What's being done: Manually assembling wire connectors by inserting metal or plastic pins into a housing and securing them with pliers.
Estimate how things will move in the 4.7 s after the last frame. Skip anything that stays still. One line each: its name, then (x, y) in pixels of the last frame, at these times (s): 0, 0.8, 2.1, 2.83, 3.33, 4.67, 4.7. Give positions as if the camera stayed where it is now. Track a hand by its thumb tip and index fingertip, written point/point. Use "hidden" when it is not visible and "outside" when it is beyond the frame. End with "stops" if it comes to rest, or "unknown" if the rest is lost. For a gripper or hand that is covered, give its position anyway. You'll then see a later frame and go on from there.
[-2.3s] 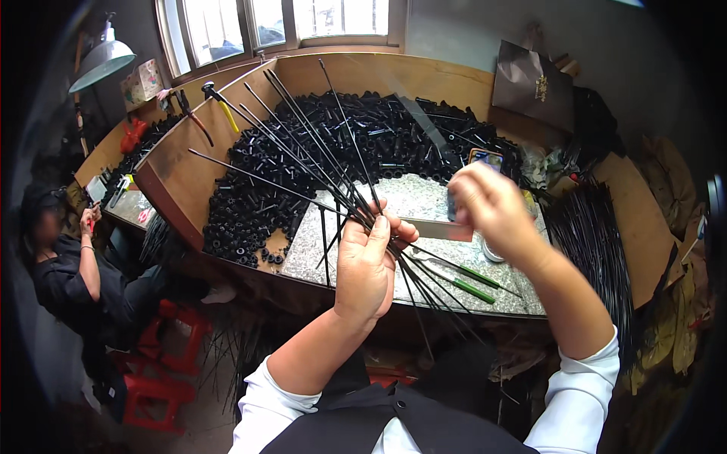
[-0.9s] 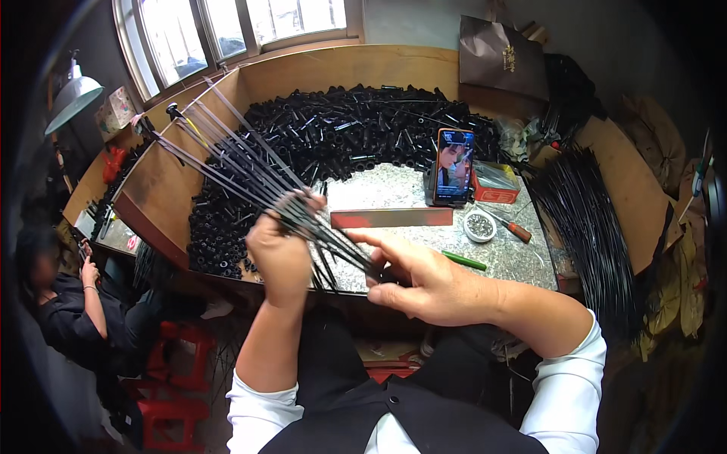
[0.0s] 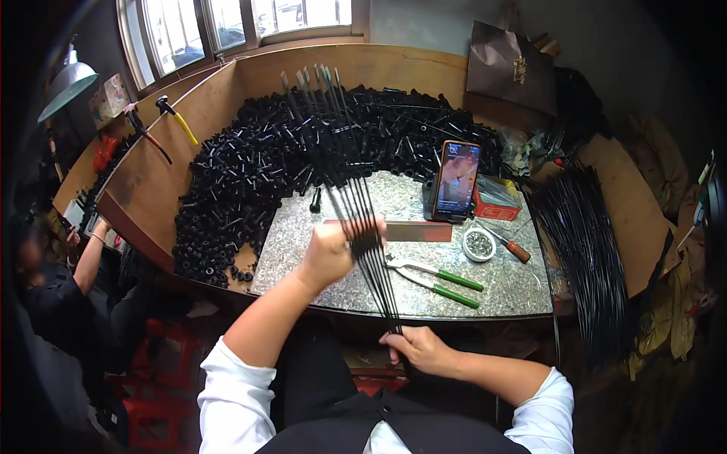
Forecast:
bundle of black umbrella ribs: (361, 233) (372, 277) (372, 274) (369, 274) (370, 267) stops
left hand: (376, 243)/(378, 223) (383, 329)/(383, 283) (385, 328)/(380, 275) stops
right hand: (387, 339)/(386, 343) (401, 347)/(397, 334) (503, 220)/(507, 211) (508, 193)/(508, 190) (505, 200)/(501, 195) (421, 220)/(407, 208) (415, 220)/(403, 208)

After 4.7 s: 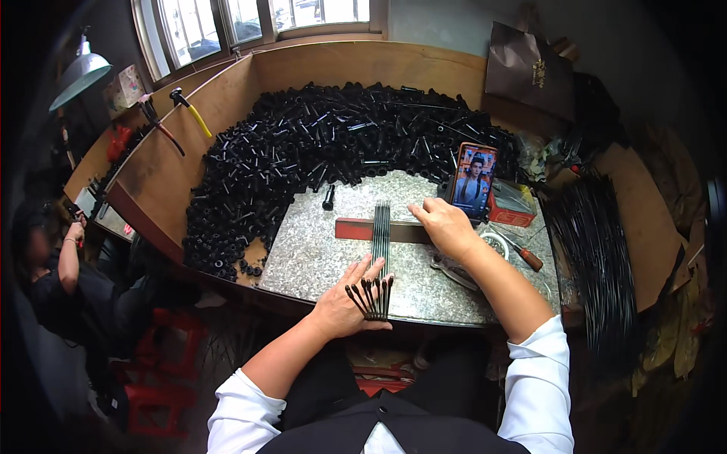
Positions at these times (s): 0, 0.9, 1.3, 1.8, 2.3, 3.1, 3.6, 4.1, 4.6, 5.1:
thin silver tie wire: (404, 220) (392, 212) (393, 210) (391, 208) (390, 207) hidden hidden hidden hidden hidden
thin silver tie wire: hidden hidden hidden hidden hidden hidden (449, 195) (401, 208) stops
right hand: (429, 222)/(417, 210) (415, 218)/(401, 206) (412, 212)/(408, 208) (411, 213)/(408, 209) (414, 209)/(404, 200) (532, 197)/(530, 197) (471, 204)/(473, 200) (420, 213)/(414, 208) (417, 214)/(411, 208) (415, 214)/(408, 206)

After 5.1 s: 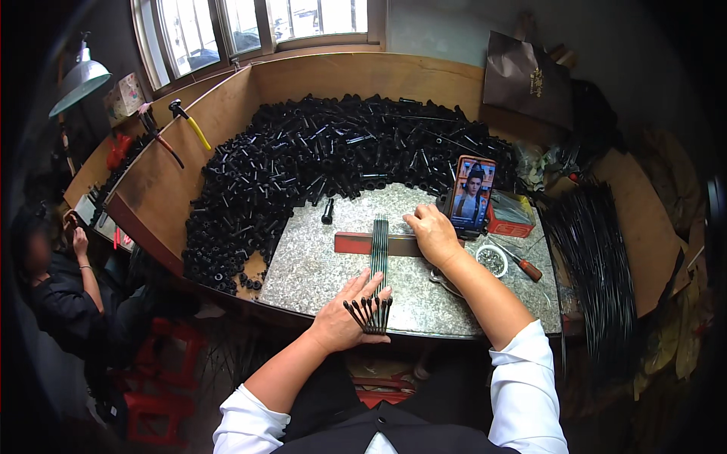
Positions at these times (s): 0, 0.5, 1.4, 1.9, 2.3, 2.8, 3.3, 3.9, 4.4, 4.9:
bundle of black umbrella ribs: (378, 276) (377, 275) (378, 276) (378, 276) (377, 275) (378, 277) (377, 277) (377, 275) (374, 299) (369, 305)
thin silver tie wire: hidden hidden hidden hidden hidden hidden hidden hidden (445, 291) (416, 309)
right hand: (416, 226)/(408, 219) (415, 224)/(408, 219) (415, 223)/(403, 215) (414, 223)/(402, 216) (407, 223)/(398, 216) (412, 227)/(396, 214) (518, 209)/(518, 203) (523, 212)/(523, 209) (484, 302)/(468, 285) (448, 318)/(425, 308)

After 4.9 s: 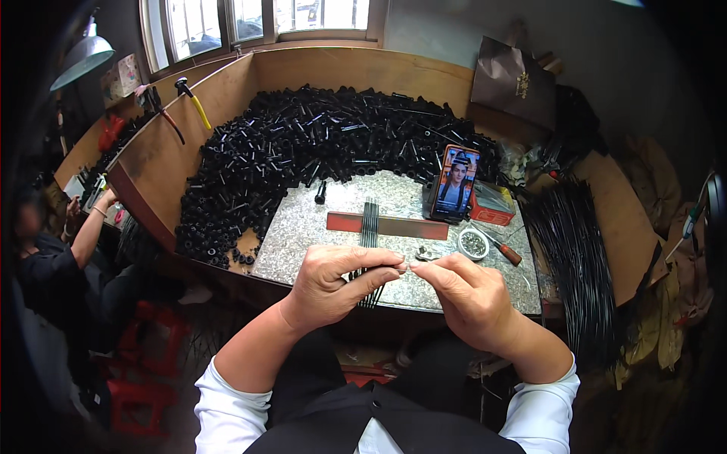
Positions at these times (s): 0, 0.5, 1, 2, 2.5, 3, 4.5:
bundle of black umbrella ribs: (368, 261) (365, 261) (365, 261) (373, 276) (391, 274) (403, 236) (394, 317)
thin silver tie wire: (410, 267) (406, 263) (411, 268) (365, 286) (393, 228) hidden hidden
left hand: (392, 272)/(399, 259) (393, 272)/(400, 260) (396, 285)/(402, 268) (396, 322)/(399, 289) (380, 317)/(383, 273) (418, 263)/(406, 262) (371, 300)/(379, 291)
right hand: (439, 278)/(420, 263) (441, 276)/(420, 260) (441, 273)/(427, 259) (383, 298)/(372, 259) (405, 240)/(406, 225) outside (371, 338)/(372, 331)

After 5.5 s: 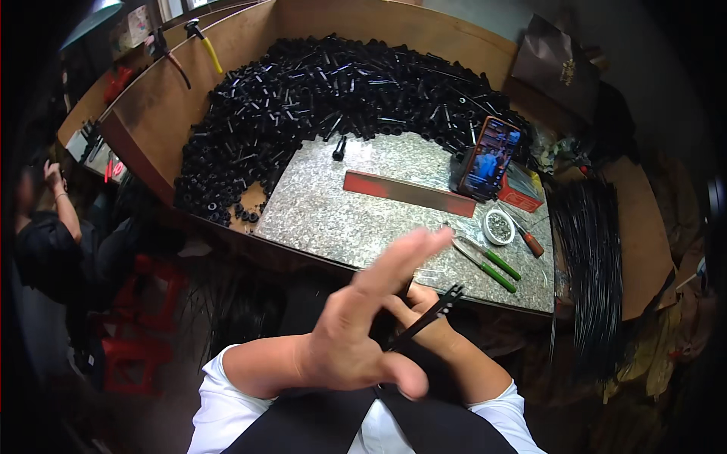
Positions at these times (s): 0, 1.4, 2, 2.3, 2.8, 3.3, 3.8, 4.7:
bundle of black umbrella ribs: (415, 327) (384, 321) (385, 322) (389, 322) (382, 321) (384, 321) (385, 317) (387, 316)
black plastic umbrella top hub: hidden hidden hidden hidden hidden (348, 218) (381, 244) (389, 245)
left hand: (424, 375)/(414, 233) (377, 272)/(381, 272) (281, 184)/(278, 179) (286, 158)/(285, 158) (274, 152)/(275, 148) (347, 217)/(356, 199) (377, 243)/(386, 225) (384, 243)/(395, 227)

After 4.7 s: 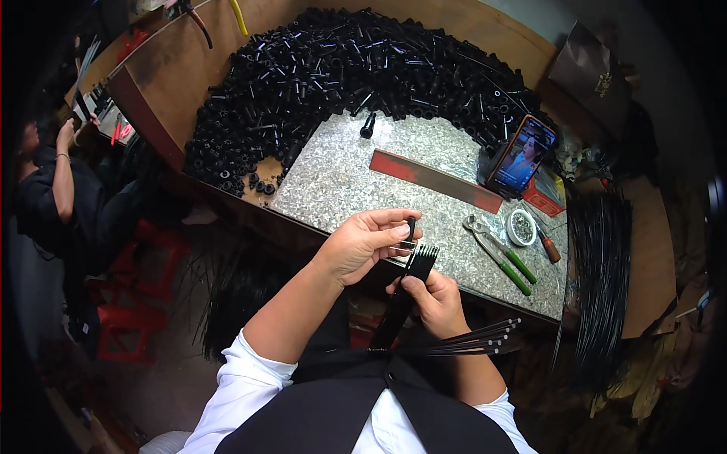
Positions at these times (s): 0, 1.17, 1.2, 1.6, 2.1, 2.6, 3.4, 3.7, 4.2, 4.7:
black plastic umbrella top hub: (409, 233) (404, 241) (405, 240) (406, 242) (406, 246) (399, 241) (403, 243) (399, 240) (405, 246) (413, 248)
black plastic umbrella runner: (368, 126) (368, 126) (368, 126) (368, 126) (368, 126) (368, 126) (368, 126) (368, 126) (368, 124) (361, 148)
left hand: (405, 230)/(417, 214) (401, 262)/(408, 240) (402, 263)/(408, 241) (404, 260)/(409, 238) (398, 263)/(406, 244) (388, 253)/(404, 250) (388, 249)/(409, 251) (384, 245)/(410, 243) (391, 250)/(419, 249) (399, 253)/(425, 251)
right hand: (405, 279)/(396, 284) (396, 281)/(391, 285) (396, 281)/(392, 285) (395, 288)/(396, 284) (392, 291)/(389, 281) (385, 286)/(387, 285) (390, 292)/(393, 293) (442, 235)/(444, 234) (360, 130)/(363, 124) (393, 136)/(394, 127)

